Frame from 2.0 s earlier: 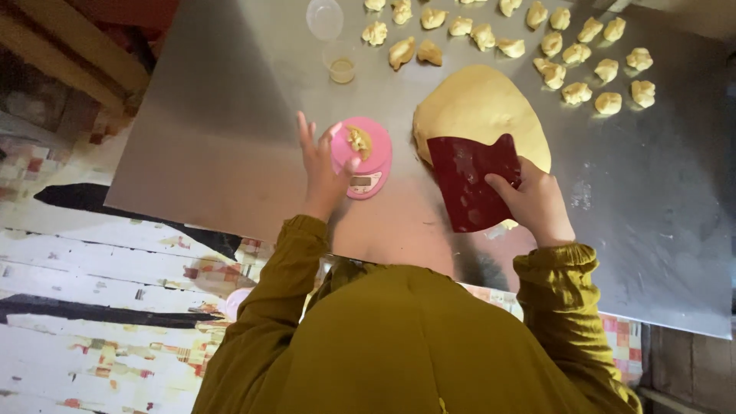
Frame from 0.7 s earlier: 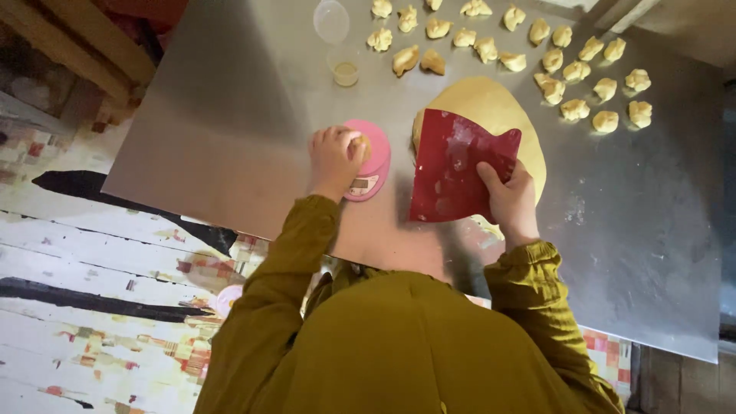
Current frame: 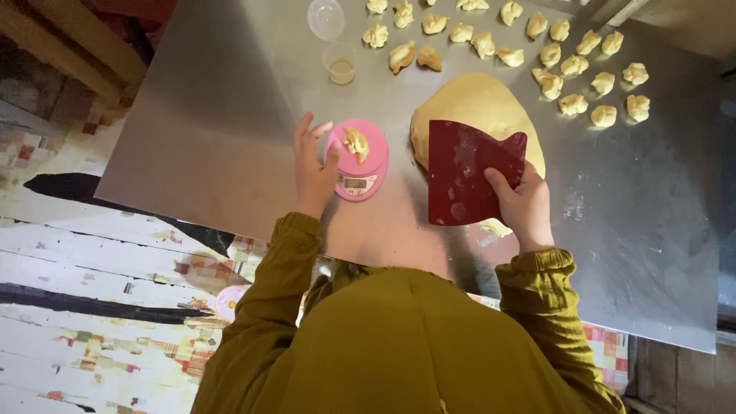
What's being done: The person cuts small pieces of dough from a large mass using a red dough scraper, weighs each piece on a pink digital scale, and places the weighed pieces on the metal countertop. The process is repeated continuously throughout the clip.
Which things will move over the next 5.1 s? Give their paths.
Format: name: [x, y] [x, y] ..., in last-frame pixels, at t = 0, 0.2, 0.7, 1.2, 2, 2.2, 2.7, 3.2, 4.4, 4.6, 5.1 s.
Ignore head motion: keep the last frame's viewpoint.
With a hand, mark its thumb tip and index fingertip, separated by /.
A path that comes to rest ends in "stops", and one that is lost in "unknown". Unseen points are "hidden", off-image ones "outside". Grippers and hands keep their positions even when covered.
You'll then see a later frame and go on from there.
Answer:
red dough scraper: [473, 173] [480, 182] [452, 185] [445, 201] [464, 179] [451, 182] [447, 198] [461, 185] [442, 204] [452, 199] [479, 180]
left hand: [341, 144]/[333, 126] [345, 147]/[339, 130] [416, 198]/[422, 181] [415, 203]/[416, 187] [392, 168]/[377, 138] [419, 195]/[422, 179] [413, 198]/[415, 189] [359, 150]/[352, 142] [404, 192]/[410, 190] [375, 163]/[379, 156] [321, 123]/[324, 119]
right hand: [484, 168]/[499, 169] [490, 175]/[509, 173] [460, 179]/[474, 173] [453, 187]/[467, 187] [472, 176]/[493, 172] [461, 177]/[475, 173] [450, 188]/[466, 187] [470, 177]/[489, 179] [441, 193]/[459, 194] [457, 194]/[471, 197] [490, 175]/[504, 185]

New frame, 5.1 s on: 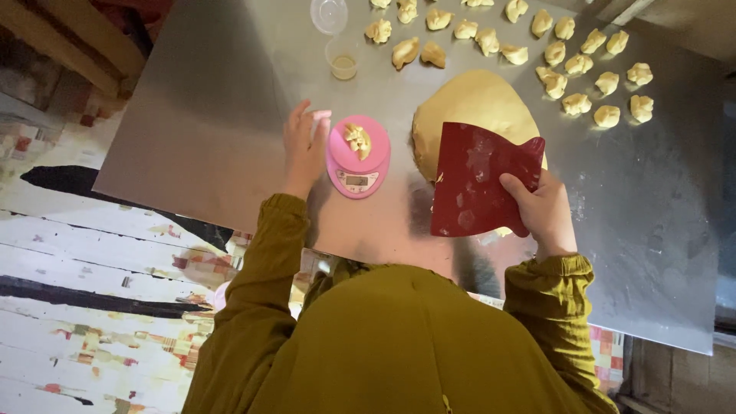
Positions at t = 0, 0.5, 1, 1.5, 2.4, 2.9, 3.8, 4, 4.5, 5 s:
red dough scraper: [483, 179] [503, 171] [478, 196] [478, 195] [450, 162] [443, 185] [429, 162] [434, 167] [430, 185] [452, 211]
small dough piece: [358, 140] [362, 141] [369, 124] [363, 70] stops
small dough piece: hidden hidden hidden hidden hidden hidden [407, 169] [408, 171] [402, 180] [354, 137]
left hand: [325, 119]/[327, 115] [377, 152]/[365, 126] [364, 129]/[368, 112] [358, 72]/[363, 69] [423, 172]/[424, 162] [431, 198]/[427, 175] [410, 194]/[416, 183] [417, 195]/[415, 184] [416, 199]/[409, 183] [378, 153]/[365, 140]
right hand: [495, 174]/[509, 184] [511, 162]/[528, 177] [489, 191]/[504, 198] [491, 191]/[504, 195] [454, 163]/[472, 157] [455, 186]/[473, 182] [433, 153]/[444, 142] [436, 158]/[450, 149] [439, 172]/[452, 165] [460, 201]/[477, 194]

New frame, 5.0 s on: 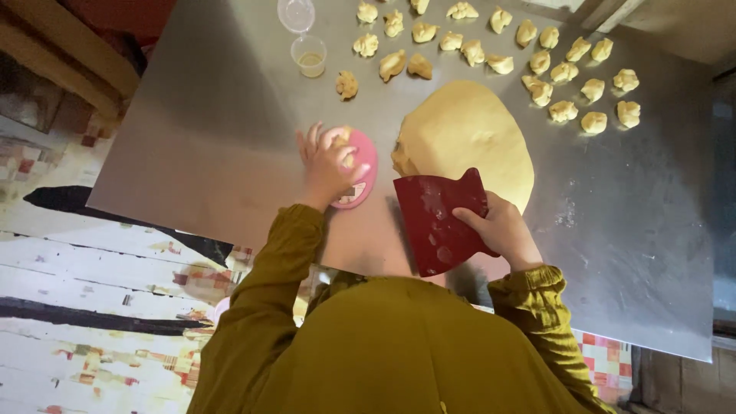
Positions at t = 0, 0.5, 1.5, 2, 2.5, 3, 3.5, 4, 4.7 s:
red dough scraper: [442, 221] [455, 204] [425, 172] [434, 233] [462, 215] [442, 221] [438, 224] [447, 170] [402, 142]
small dough piece: [344, 149] [342, 144] [342, 144] [342, 144] [342, 144] [341, 145] [378, 95] [373, 107] [373, 107]
left hand: [368, 165]/[355, 153] [315, 154]/[307, 145] [401, 173]/[395, 165] [372, 162]/[359, 157] [348, 165]/[319, 127] [345, 152]/[327, 129] [372, 102]/[377, 85] [380, 115]/[386, 99] [383, 156]/[381, 141]
right hand: [448, 211]/[467, 203] [459, 196]/[480, 191] [432, 159]/[445, 155] [439, 217]/[452, 212] [470, 206]/[488, 200] [459, 223]/[459, 205] [458, 227]/[464, 217] [467, 175]/[485, 137] [416, 164]/[405, 126]

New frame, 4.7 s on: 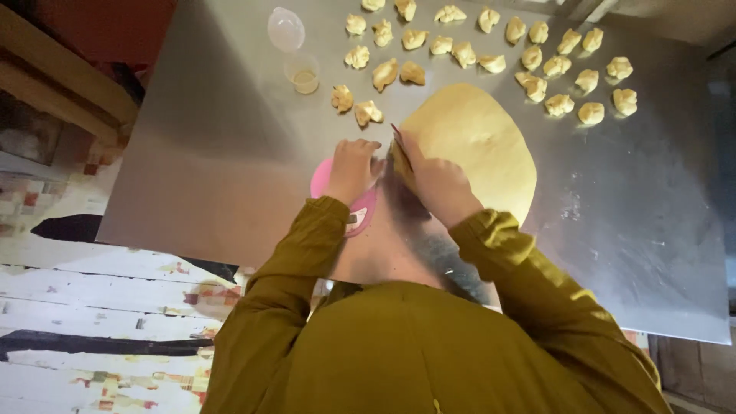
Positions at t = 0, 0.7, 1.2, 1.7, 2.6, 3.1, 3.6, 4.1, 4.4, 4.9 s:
red dough scraper: [403, 149] [412, 146] [412, 144] [419, 170] [443, 194] [444, 215] [469, 231] [418, 210] [424, 209] [425, 211]
small dough piece: hidden [402, 162] [404, 162] [395, 159] [338, 183] [349, 181] [423, 223] [397, 214] [341, 182] [343, 185]
left hand: [383, 162]/[380, 147] [396, 180]/[392, 144] [402, 172]/[396, 142] [393, 164]/[393, 146] [313, 181]/[304, 156] [345, 190]/[356, 172] [417, 231]/[422, 219] [401, 221]/[402, 209] [369, 206]/[357, 170] [318, 200]/[297, 175]
right hand: [417, 170]/[404, 133] [424, 141]/[427, 116] [420, 141]/[428, 108] [425, 169]/[441, 131] [454, 197]/[485, 165] [454, 218]/[488, 190] [478, 233]/[503, 201] [427, 211]/[433, 174] [433, 207]/[442, 171] [435, 209]/[445, 173]

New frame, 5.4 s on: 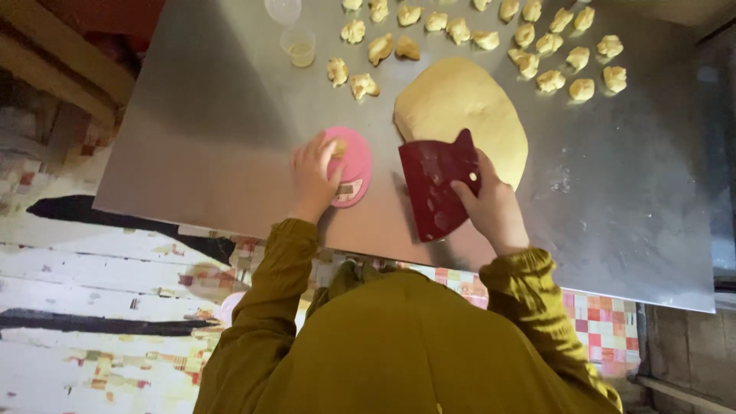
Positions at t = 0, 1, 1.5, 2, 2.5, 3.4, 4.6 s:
red dough scraper: [439, 184] [591, 180] [668, 200] [643, 166] [454, 168] [436, 187] [419, 136]
small dough piece: [337, 148] [556, 119] [615, 112] stops
left hand: [344, 165]/[337, 141] [544, 125]/[556, 113] [598, 142]/[606, 126] [560, 209]/[556, 205] [417, 207]/[406, 176] [411, 201]/[412, 180] [404, 190]/[411, 176]
right hand: [450, 184]/[471, 150] [607, 190]/[645, 175] [689, 206]/[723, 199] [668, 187]/[695, 174] [467, 171]/[481, 158] [449, 182]/[465, 178] [426, 135]/[438, 128]

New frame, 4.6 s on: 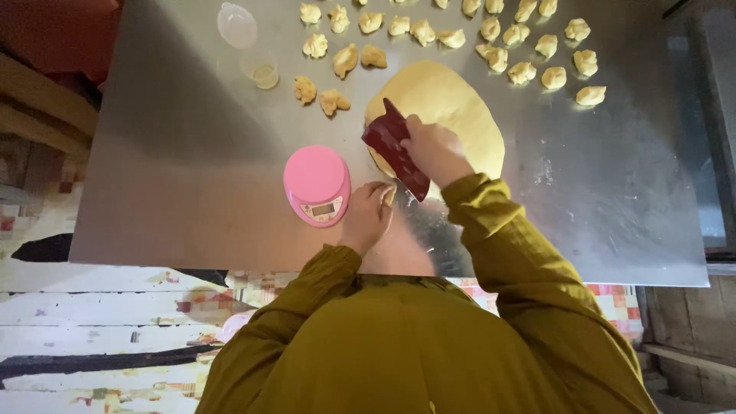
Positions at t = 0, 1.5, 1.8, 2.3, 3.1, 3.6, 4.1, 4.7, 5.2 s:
red dough scraper: [396, 148] [413, 183] [417, 181] [440, 178] [409, 216] [397, 196] [416, 185] [432, 201] [620, 191]
small dough piece: [389, 193] [318, 174] [318, 174] [328, 174] [384, 207] [319, 180] [311, 180] [317, 173] [551, 132]
left hand: [388, 203]/[393, 188] [283, 186]/[265, 154] [290, 186]/[269, 158] [330, 184]/[326, 170] [386, 214]/[389, 204] [327, 199]/[323, 166] [291, 184]/[282, 161] [318, 177]/[315, 161] [546, 140]/[553, 121]
right hand: [403, 147]/[414, 138] [427, 177]/[443, 175] [432, 182]/[449, 183] [455, 183]/[475, 177] [424, 210]/[437, 207] [408, 188]/[423, 186] [440, 182]/[445, 181] [450, 197]/[462, 195] [651, 197]/[658, 211]

